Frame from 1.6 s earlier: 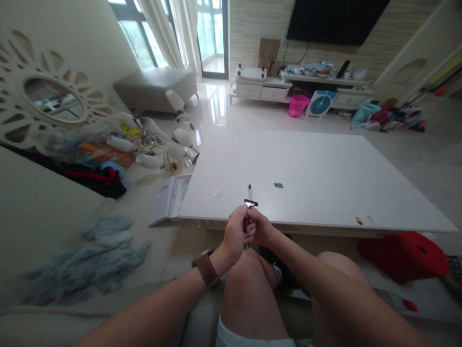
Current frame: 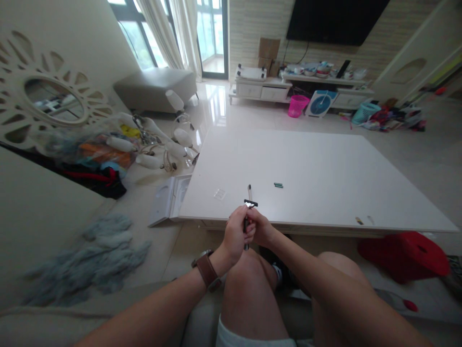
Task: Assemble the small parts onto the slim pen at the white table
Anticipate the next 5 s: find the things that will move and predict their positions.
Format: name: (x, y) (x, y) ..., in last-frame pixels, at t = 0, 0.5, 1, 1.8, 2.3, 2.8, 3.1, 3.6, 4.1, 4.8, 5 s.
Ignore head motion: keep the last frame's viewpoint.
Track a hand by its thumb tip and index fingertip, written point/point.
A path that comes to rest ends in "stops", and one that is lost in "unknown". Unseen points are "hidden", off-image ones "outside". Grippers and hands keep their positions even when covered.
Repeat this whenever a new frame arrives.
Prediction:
right hand: (245, 211)/(245, 222) (245, 211)/(242, 222) (245, 211)/(244, 222) (243, 210)/(242, 221) (245, 211)/(245, 222) (244, 210)/(244, 222) (245, 211)/(245, 223) (243, 210)/(241, 221) (253, 199)/(244, 199) (253, 199)/(242, 202) (253, 199)/(241, 202)

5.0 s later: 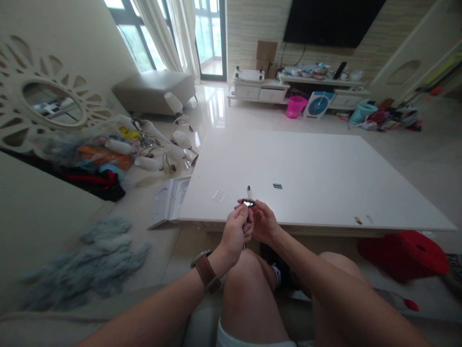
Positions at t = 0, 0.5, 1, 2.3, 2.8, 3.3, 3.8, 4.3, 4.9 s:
black and silver razor handle: (245, 224) (245, 224) (245, 223) (246, 223) (247, 225) (248, 226) (249, 226) (232, 204) (246, 202)
black razor blade cartridge: (248, 201) (249, 202) (249, 201) (254, 190) (281, 194) (276, 197) hidden hidden hidden
left hand: (250, 202)/(250, 219) (248, 204)/(252, 217) (251, 207)/(252, 216) (252, 208)/(252, 218) (251, 207)/(254, 220) (252, 208)/(256, 221) (253, 209)/(258, 223) (243, 198)/(246, 203) (249, 204)/(246, 199)
right hand: (252, 200)/(240, 203) (252, 198)/(240, 204) (253, 199)/(242, 204) (257, 189)/(258, 187) (279, 191)/(285, 189) (281, 191)/(284, 193) (272, 204)/(273, 195) (254, 189)/(252, 193) (238, 216)/(234, 210)

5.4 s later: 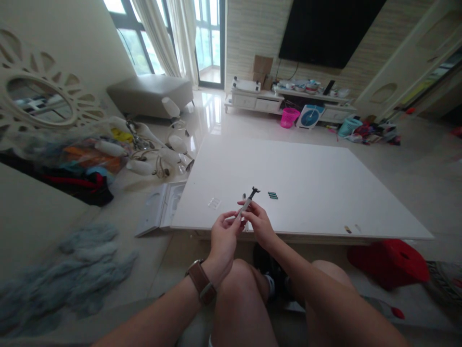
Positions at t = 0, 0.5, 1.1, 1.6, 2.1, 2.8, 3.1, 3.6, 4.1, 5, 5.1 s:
black and silver razor handle: (246, 205) (252, 208) (247, 209) (248, 211) (248, 211) (249, 211) (248, 209) (248, 211) (249, 212) stops
left hand: (244, 214)/(238, 214) (253, 220)/(244, 219) (248, 225)/(245, 221) (247, 226)/(247, 222) (248, 225)/(248, 222) (250, 224)/(248, 222) (249, 223)/(248, 221) (250, 224)/(248, 223) (249, 227)/(248, 227) stops
right hand: (242, 212)/(239, 204) (255, 203)/(249, 201) (247, 214)/(241, 204) (248, 211)/(242, 205) (249, 208)/(242, 205) (249, 206)/(243, 204) (248, 205)/(242, 202) (249, 206)/(241, 203) (252, 201)/(241, 208) (253, 199)/(245, 203) (253, 199)/(247, 202)

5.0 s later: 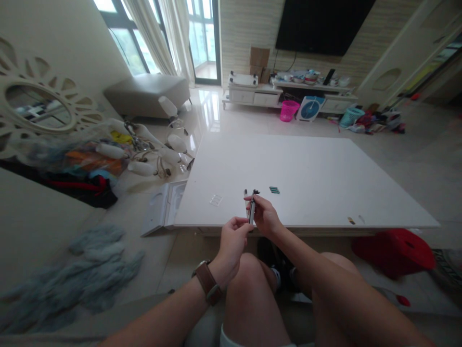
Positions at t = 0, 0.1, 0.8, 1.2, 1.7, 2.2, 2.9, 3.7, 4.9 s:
left hand: (254, 225)/(249, 222) (254, 224)/(250, 222) (256, 217)/(254, 221) (255, 217)/(254, 223) (255, 218)/(253, 224) (254, 218)/(252, 224) (255, 220)/(254, 224) (254, 218)/(254, 224) (252, 216)/(245, 223)
right hand: (254, 194)/(247, 198) (254, 195)/(248, 198) (252, 196)/(252, 195) (253, 196)/(254, 192) (252, 198)/(257, 195) (252, 198)/(258, 196) (251, 199)/(256, 196) (253, 197)/(250, 191) (259, 196)/(248, 197)

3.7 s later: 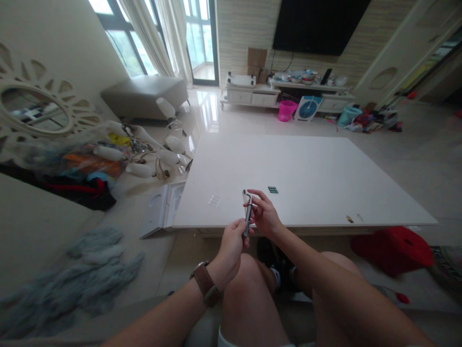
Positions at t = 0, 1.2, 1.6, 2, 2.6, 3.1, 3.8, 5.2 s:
left hand: (251, 218)/(252, 224) (250, 216)/(243, 223) (249, 216)/(243, 223) (249, 217)/(244, 224) (250, 218)/(244, 224) (248, 219)/(243, 224) (249, 220)/(242, 224) (242, 213)/(246, 215)
right hand: (251, 198)/(248, 191) (257, 197)/(246, 197) (257, 196)/(245, 196) (257, 197)/(248, 200) (258, 199)/(250, 203) (257, 199)/(250, 200) (258, 200)/(249, 200) (242, 213)/(241, 206)

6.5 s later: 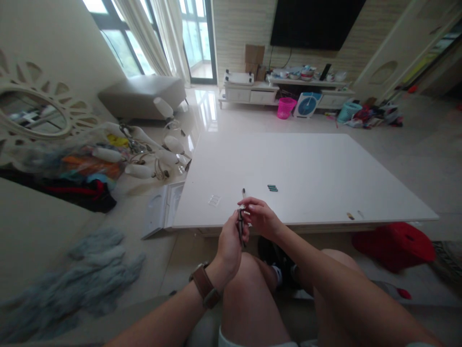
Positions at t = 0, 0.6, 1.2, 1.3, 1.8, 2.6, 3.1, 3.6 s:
black and silver razor handle: (240, 225) (242, 224) (242, 225) (242, 225) (241, 226) (251, 220) (244, 211) (244, 211)
left hand: (239, 208)/(246, 220) (241, 211)/(246, 228) (242, 212)/(245, 228) (243, 212)/(245, 228) (242, 214)/(242, 231) (251, 213)/(254, 226) (249, 211)/(252, 217) (250, 214)/(252, 218)
right hand: (247, 208)/(240, 205) (245, 213)/(241, 213) (247, 216)/(243, 214) (247, 217)/(243, 214) (245, 218)/(241, 217) (255, 198)/(248, 204) (249, 206)/(250, 203) (243, 216)/(248, 206)

